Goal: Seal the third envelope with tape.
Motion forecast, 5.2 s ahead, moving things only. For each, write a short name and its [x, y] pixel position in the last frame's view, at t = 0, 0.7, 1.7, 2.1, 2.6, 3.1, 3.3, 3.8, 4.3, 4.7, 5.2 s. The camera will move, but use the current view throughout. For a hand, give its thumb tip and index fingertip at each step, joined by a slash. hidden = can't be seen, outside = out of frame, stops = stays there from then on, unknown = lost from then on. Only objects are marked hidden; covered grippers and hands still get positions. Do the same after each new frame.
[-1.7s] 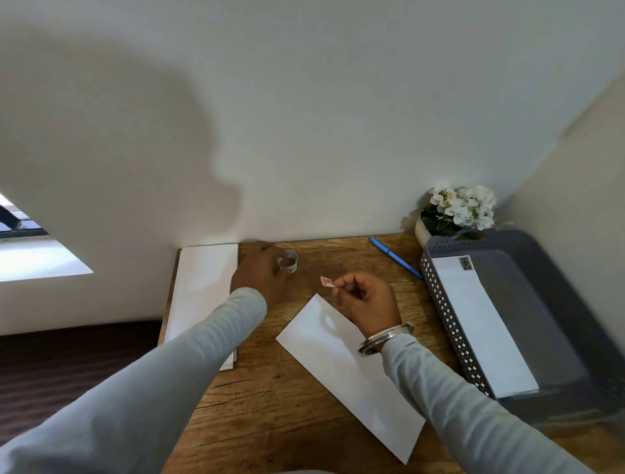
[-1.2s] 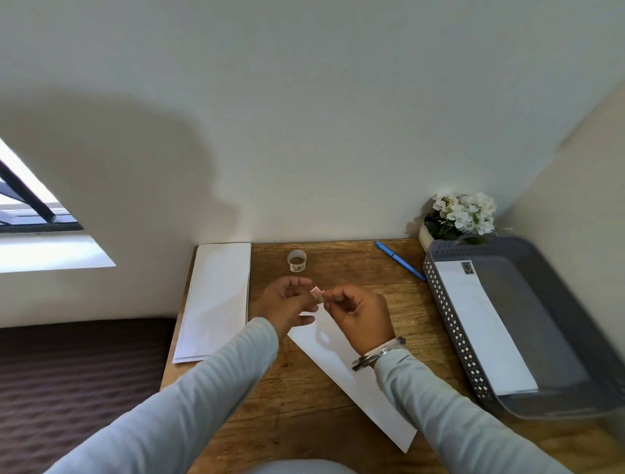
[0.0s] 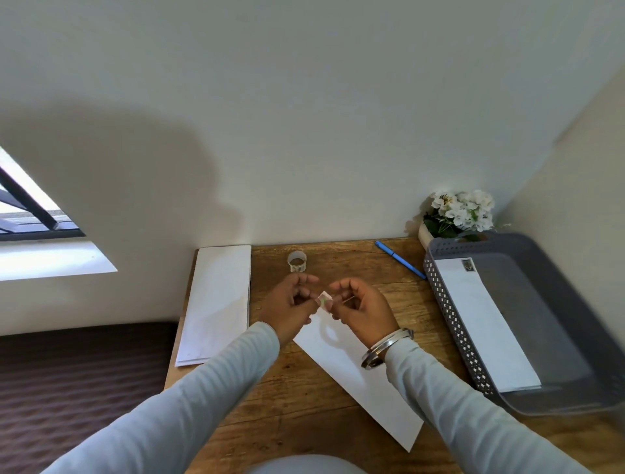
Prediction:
white envelope: [361, 371] [363, 368] [359, 378] [358, 377] [359, 376] [359, 375] [358, 375] [358, 380] stops
left hand: [318, 302]/[318, 281] [319, 321]/[311, 295] [316, 304]/[325, 298] [319, 309]/[325, 298] [324, 302]/[327, 298] [324, 303]/[327, 298] [328, 300]/[326, 300] [314, 301]/[319, 295] [304, 329]/[320, 305] [306, 327]/[321, 303] [312, 318]/[322, 293]
right hand: [328, 303]/[330, 291] [339, 309]/[342, 301] [328, 308]/[334, 300] [329, 309]/[335, 300] [327, 308]/[334, 299] [325, 302]/[330, 304] [323, 304]/[330, 310] [332, 311]/[336, 307] [328, 319]/[321, 306] [341, 333]/[325, 307] [343, 337]/[326, 312]

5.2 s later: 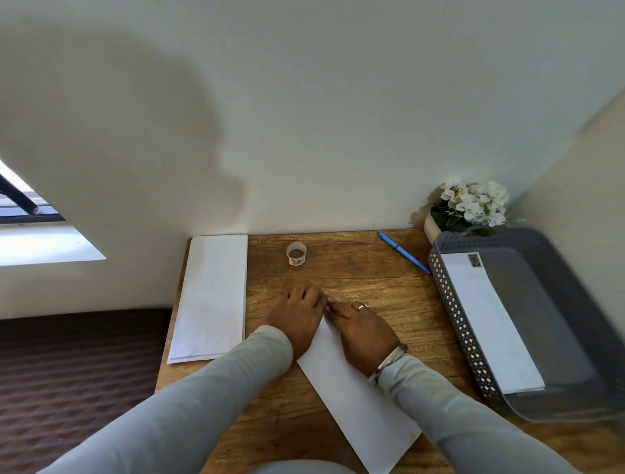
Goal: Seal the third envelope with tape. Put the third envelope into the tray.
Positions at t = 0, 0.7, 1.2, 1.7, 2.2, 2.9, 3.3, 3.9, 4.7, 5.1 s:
white envelope: [358, 388] [358, 388] [358, 388] [358, 388] [358, 388] [358, 388] [358, 388] [359, 378] [412, 305] [473, 288]
small red postage stamp: [324, 301] [322, 302] [322, 302] [322, 302] [322, 302] [322, 302] [322, 302] [335, 299] [399, 220] [482, 204]
left hand: [311, 314]/[322, 288] [310, 318]/[318, 293] [310, 319]/[316, 295] [311, 319]/[317, 293] [310, 320]/[316, 296] [310, 320]/[310, 298] [314, 329]/[307, 301] [309, 314]/[304, 307] [350, 236]/[336, 245] [418, 243]/[409, 250]
right hand: [343, 334]/[326, 307] [337, 332]/[322, 296] [342, 339]/[330, 310] [333, 330]/[321, 293] [341, 333]/[328, 305] [338, 338]/[321, 300] [332, 340]/[322, 297] [338, 328]/[341, 296] [416, 285]/[418, 274] [499, 280]/[502, 267]

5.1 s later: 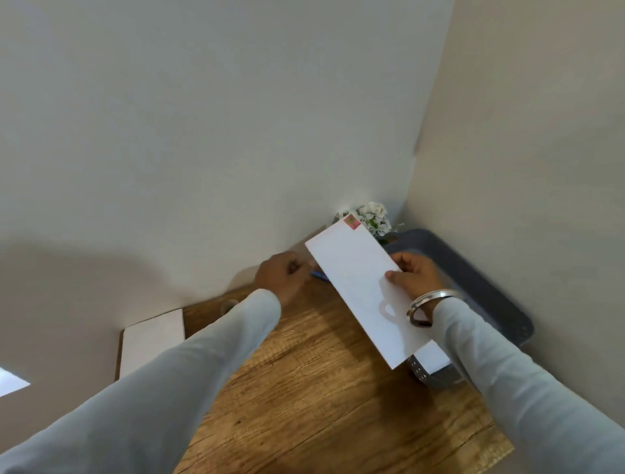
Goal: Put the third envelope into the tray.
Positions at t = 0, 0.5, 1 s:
white envelope: [369, 288] [415, 303] [406, 312]
small red postage stamp: [352, 222] [400, 247] [391, 263]
left hand: [317, 266]/[314, 275] [408, 308]/[395, 297] [411, 320]/[383, 320]
right hand: [392, 276]/[389, 265] [440, 290]/[429, 281] [417, 311]/[419, 297]

